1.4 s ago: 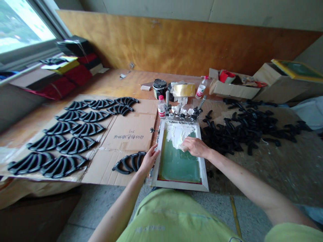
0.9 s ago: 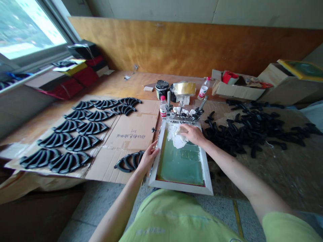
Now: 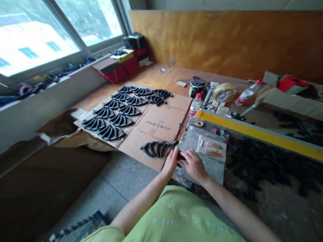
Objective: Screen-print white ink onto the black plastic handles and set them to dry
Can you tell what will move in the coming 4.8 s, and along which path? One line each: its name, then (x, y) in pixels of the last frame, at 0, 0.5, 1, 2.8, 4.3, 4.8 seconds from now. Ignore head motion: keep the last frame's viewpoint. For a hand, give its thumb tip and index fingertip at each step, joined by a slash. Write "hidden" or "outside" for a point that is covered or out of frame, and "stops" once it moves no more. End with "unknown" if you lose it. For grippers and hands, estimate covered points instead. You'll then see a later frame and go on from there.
screen printing frame with green mesh: (257, 134) (257, 134) (257, 134) (257, 134) (208, 162) (223, 153)
nested bunch of black plastic handles: (157, 149) (150, 148) (148, 144) (152, 108) stops
black plastic handle: (178, 154) (137, 154) (139, 146) hidden hidden hidden
left hand: (175, 147)/(180, 152) (139, 152)/(141, 164) (141, 144)/(142, 149) (166, 141)/(163, 137) (190, 147)/(187, 142) (192, 126)/(194, 130)
right hand: (182, 158)/(181, 153) (159, 152)/(162, 149) (156, 151)/(158, 146) (250, 183)/(247, 179) (227, 131)/(230, 119) unknown

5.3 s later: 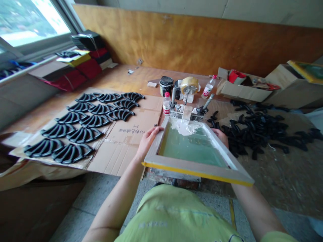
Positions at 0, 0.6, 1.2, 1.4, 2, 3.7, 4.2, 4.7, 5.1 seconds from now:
screen printing frame with green mesh: (190, 147) (182, 154) (181, 153) (181, 153) (195, 128) (186, 153) (181, 153) (183, 154) (193, 138)
small wooden squeegee: (187, 114) (189, 126) (189, 139) (188, 143) (198, 113) (198, 113) (188, 136) (187, 140) (192, 112)
left hand: (160, 129)/(163, 131) (162, 146)/(160, 141) (162, 146)/(160, 141) (163, 146)/(160, 141) (157, 117)/(162, 116) (158, 137)/(161, 136) (163, 148)/(160, 142) (162, 147)/(159, 141) (155, 123)/(162, 125)
right hand: (207, 133)/(206, 128) (189, 127)/(190, 126) (188, 142)/(186, 142) (187, 144)/(182, 144) (208, 125)/(206, 124) unknown

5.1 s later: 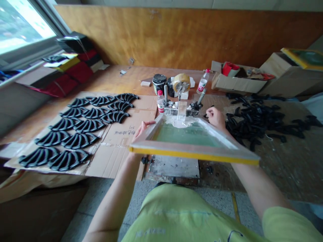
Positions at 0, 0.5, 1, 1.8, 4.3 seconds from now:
screen printing frame with green mesh: (187, 136) (187, 122) (187, 122) (182, 147) (188, 124)
black plastic handle: hidden (162, 148) (137, 154) hidden (141, 155)
left hand: (145, 123)/(154, 124) (166, 148)/(170, 152) (138, 154)/(136, 165) (148, 133)/(156, 134) (176, 143)/(174, 142)
right hand: (203, 115)/(202, 112) (179, 152)/(174, 150) (210, 145)/(207, 143) (203, 132)/(200, 131) (191, 134)/(190, 131)

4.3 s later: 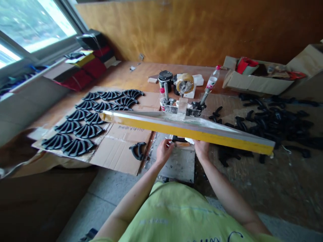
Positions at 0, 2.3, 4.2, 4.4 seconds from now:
screen printing frame with green mesh: (183, 126) (183, 126) (182, 123) (175, 147)
black plastic handle: (179, 140) (133, 152) stops
left hand: (173, 144)/(172, 142) (162, 146)/(162, 147) (134, 108)/(143, 111) (139, 131)/(146, 133)
right hand: (190, 136)/(189, 133) (190, 143)/(189, 140) (182, 144)/(178, 139) (206, 128)/(203, 123)

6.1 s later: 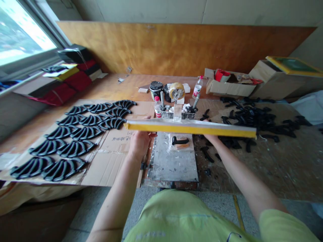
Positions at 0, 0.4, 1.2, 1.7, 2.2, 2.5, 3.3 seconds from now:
screen printing frame with green mesh: (186, 126) (183, 122) (183, 122) (186, 121) (180, 147) (177, 155) (177, 156)
small wooden squeegee: (178, 111) (178, 111) (178, 111) (178, 111) (178, 111) (177, 123) (177, 143)
black plastic handle: (180, 141) (164, 154) (129, 163) stops
left hand: (142, 121)/(150, 121) (165, 152)/(170, 157) (129, 161)/(129, 171) (142, 117)/(148, 119) (144, 136)/(152, 136) (156, 152)/(153, 147) (156, 152)/(154, 148)
right hand: (198, 125)/(197, 123) (177, 155)/(173, 154) (220, 152)/(218, 149) (181, 145)/(177, 142) (197, 134)/(193, 130) (177, 126)/(175, 121) (179, 144)/(176, 144)

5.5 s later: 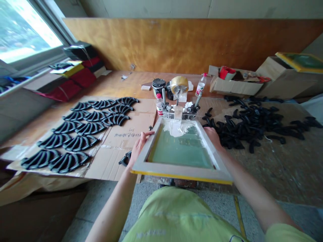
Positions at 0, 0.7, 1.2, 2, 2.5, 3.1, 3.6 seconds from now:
screen printing frame with green mesh: (180, 147) (177, 152) (177, 153) (183, 121) stops
small wooden squeegee: (178, 113) (178, 141) (178, 132) (179, 107) stops
black plastic handle: hidden hidden hidden (177, 140) (119, 173) (120, 164) (118, 166)
black plastic handle: hidden hidden hidden hidden (223, 139) (178, 139) (179, 139)
nested bunch of black plastic handles: (127, 159) (127, 159) (127, 159) (127, 159) (127, 159) (134, 158) (114, 161)
left hand: (145, 134)/(153, 133) (155, 150)/(155, 145) (155, 149)/(154, 144) (163, 141)/(168, 143) (122, 169)/(126, 173) (133, 155)/(133, 159) (132, 165)/(130, 161)

